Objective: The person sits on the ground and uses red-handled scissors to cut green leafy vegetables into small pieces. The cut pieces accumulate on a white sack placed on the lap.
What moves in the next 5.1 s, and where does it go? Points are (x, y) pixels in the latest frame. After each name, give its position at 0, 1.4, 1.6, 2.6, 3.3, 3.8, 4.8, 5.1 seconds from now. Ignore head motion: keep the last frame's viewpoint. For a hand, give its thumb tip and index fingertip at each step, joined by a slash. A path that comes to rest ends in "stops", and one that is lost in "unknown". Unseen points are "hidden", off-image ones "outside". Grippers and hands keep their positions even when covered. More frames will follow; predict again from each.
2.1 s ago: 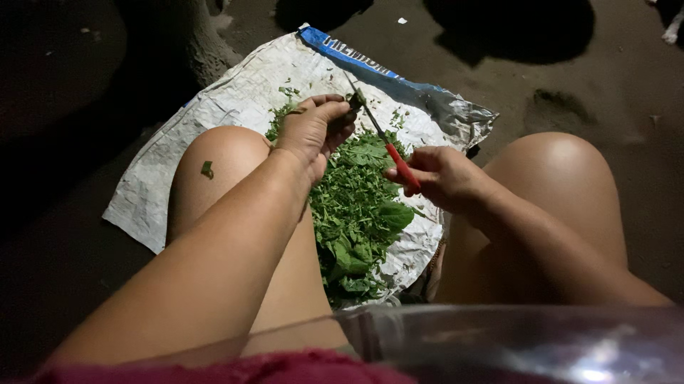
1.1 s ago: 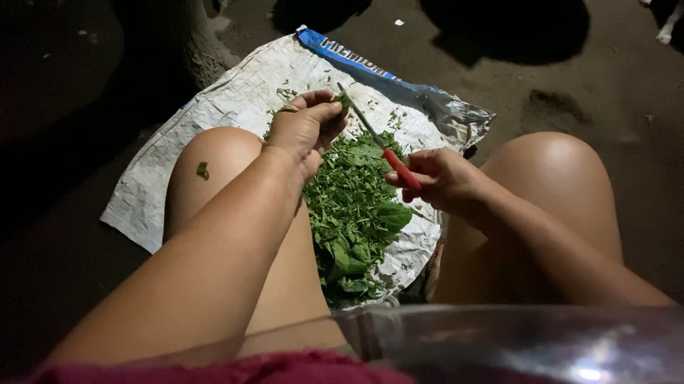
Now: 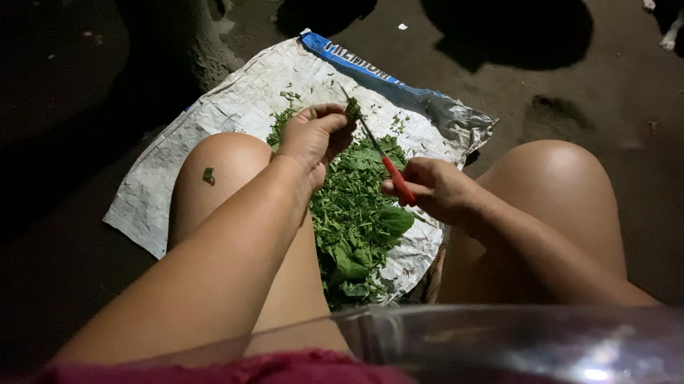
small wad of green leaves: (352, 110) (355, 114) (353, 116) (354, 115) (350, 114) (346, 111) (346, 117) (352, 124)
left hand: (346, 117)/(340, 107) (349, 121)/(344, 110) (348, 120)/(341, 109) (349, 122)/(345, 110) (349, 118)/(342, 111) (340, 114)/(339, 105) (345, 125)/(343, 122) (350, 129)/(348, 123)
right hand: (384, 186)/(402, 194) (389, 188)/(410, 197) (393, 185)/(407, 194) (387, 191)/(405, 196) (394, 182)/(401, 189) (383, 190)/(405, 196) (397, 190)/(413, 196) (383, 194)/(412, 205)

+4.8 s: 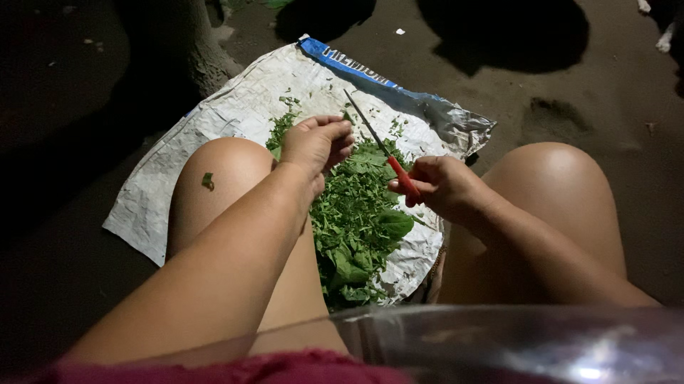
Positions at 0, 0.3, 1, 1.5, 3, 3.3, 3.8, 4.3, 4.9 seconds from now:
red-handled scissors: (386, 151) (380, 157) (383, 154) (381, 158) (384, 148) (381, 155) (385, 151) (378, 159) (376, 162)
small wad of green leaves: (346, 117) (352, 124) (351, 121) (355, 125) (352, 121) (350, 120) (346, 122) (349, 130) (350, 132)
right hand: (397, 190)/(413, 196) (383, 194)/(412, 205) (390, 190)/(407, 196) (387, 195)/(410, 196) (393, 174)/(407, 186) (382, 192)/(409, 193) (394, 188)/(414, 193) (386, 194)/(411, 198) (381, 200)/(406, 205)

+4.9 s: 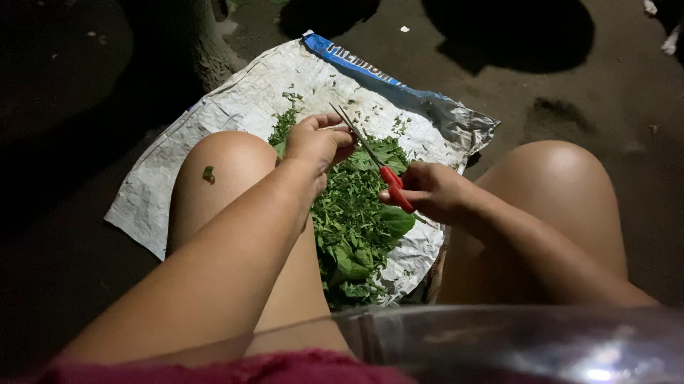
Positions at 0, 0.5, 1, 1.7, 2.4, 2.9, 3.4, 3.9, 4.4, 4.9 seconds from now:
red-handled scissors: (377, 161) (389, 152) (378, 158) (362, 159) (395, 265) (362, 246) (363, 232) (357, 187) (362, 142) (390, 159)
bunch of leafy green stems: hidden hidden hidden hidden (349, 263) (331, 233) (328, 215) (321, 150) (309, 92) (315, 102)
left hand: (348, 136)/(342, 119) (337, 125)/(319, 100) (333, 134)/(316, 106) (332, 134)/(312, 109) (301, 146)/(281, 125) (296, 146)/(283, 122) (284, 142)/(268, 119) (286, 127)/(276, 121) (282, 55)/(285, 79) (289, 75)/(302, 81)
right hand: (382, 199)/(407, 204) (392, 189)/(421, 197) (395, 193)/(403, 193) (370, 191)/(388, 198) (406, 244)/(394, 254) (393, 248)/(385, 242) (383, 239)/(388, 239) (363, 207)/(374, 215) (387, 170)/(392, 171) (404, 192)/(416, 180)

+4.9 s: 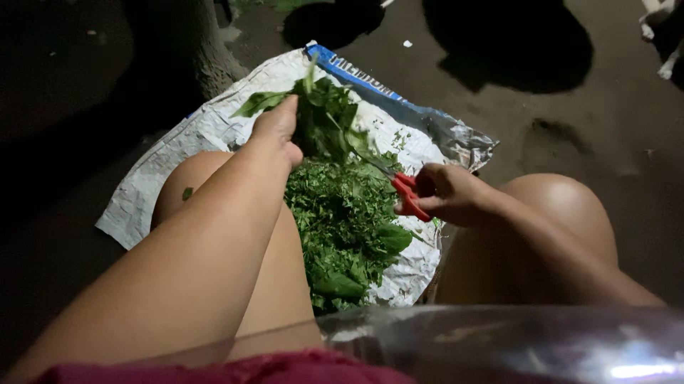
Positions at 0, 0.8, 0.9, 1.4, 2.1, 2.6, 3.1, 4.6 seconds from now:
red-handled scissors: (392, 175) (466, 100) (447, 109) (427, 95) (431, 85) (419, 94) (427, 91) (407, 126)
bunch of leafy green stems: (321, 117) (304, 117) (315, 124) (354, 147) (364, 150) (375, 162) (385, 147) (368, 188)
left hand: (298, 92)/(310, 97) (284, 106)/(286, 106) (298, 111)/(299, 110) (345, 134)/(353, 136) (334, 123)/(346, 125) (359, 128)/(367, 131) (351, 112)/(323, 116) (377, 199)/(372, 183)
right hand: (404, 207)/(416, 196) (489, 139)/(453, 139) (466, 132)/(442, 142) (409, 129)/(404, 126) (417, 112)/(404, 118) (404, 125)/(390, 132) (406, 121)/(404, 112) (403, 163)/(404, 158)

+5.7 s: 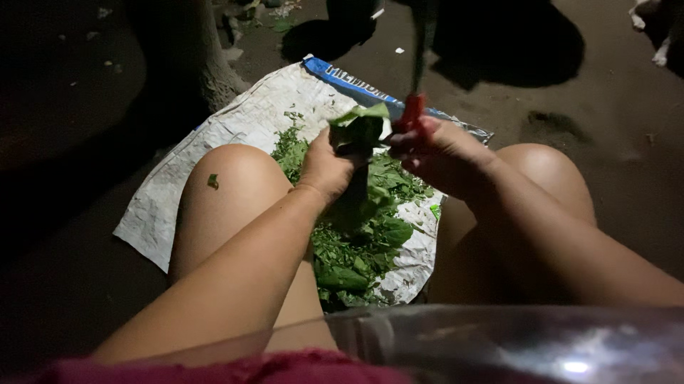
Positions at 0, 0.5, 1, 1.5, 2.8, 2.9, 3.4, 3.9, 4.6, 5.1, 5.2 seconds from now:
red-handled scissors: (416, 91) (438, 84) (434, 81) (390, 112) hidden hidden hidden outside (390, 81) (410, 63) (413, 68)
bunch of leafy green stems: (356, 160) (354, 146) (361, 164) (348, 152) (335, 133) (329, 138) (382, 78) (352, 117) (356, 168) stops
left hand: (367, 153)/(359, 135) (342, 102)/(363, 115) (354, 126)/(364, 137) (338, 112)/(362, 126) (322, 109)/(340, 108) (302, 106)/(320, 102) (397, 47)/(405, 55) (363, 60)/(356, 73) (364, 129)/(372, 132) (371, 143)/(371, 144) (359, 131)/(362, 136)
right hand: (402, 130)/(397, 126) (418, 116)/(411, 111) (408, 121)/(413, 118) (390, 154)/(382, 134) outside/(469, 1) outside/(466, 1) outside (458, 9)/outside (394, 127)/(401, 117) (402, 106)/(407, 104) (411, 106)/(405, 114)

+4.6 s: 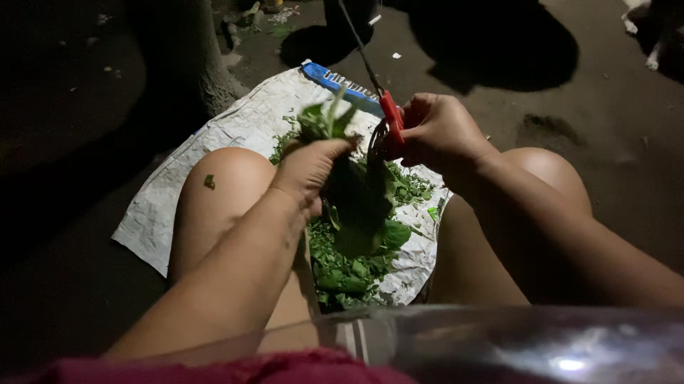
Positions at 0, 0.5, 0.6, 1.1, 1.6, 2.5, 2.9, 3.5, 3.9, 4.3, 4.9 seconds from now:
red-handled scissors: (382, 92) (400, 74) (404, 78) (383, 166) (377, 180) (378, 172) (375, 177) (379, 174) (374, 173) (371, 183) (372, 178)
bunch of leafy green stems: (351, 176) (353, 178) (351, 174) (344, 177) (338, 184) (341, 187) (337, 182) (329, 174) (345, 197) (334, 187) (338, 188)
left hand: (357, 138)/(365, 140) (364, 151)/(365, 152) (353, 140)/(356, 145) (336, 137)/(345, 147) (341, 146)/(342, 151) (341, 145)/(350, 158) (332, 144)/(336, 145) (322, 133)/(327, 132) (342, 153)/(344, 155) (328, 147)/(333, 151) (337, 151)/(339, 154)
right hand: (387, 136)/(393, 126) (394, 115)/(398, 113) (402, 115)/(397, 123) (384, 203)/(403, 207) (376, 217)/(402, 219) (373, 205)/(393, 215) (374, 210)/(391, 224) (376, 202)/(392, 217) (374, 202)/(387, 218) (373, 208)/(385, 229) (372, 207)/(380, 223)

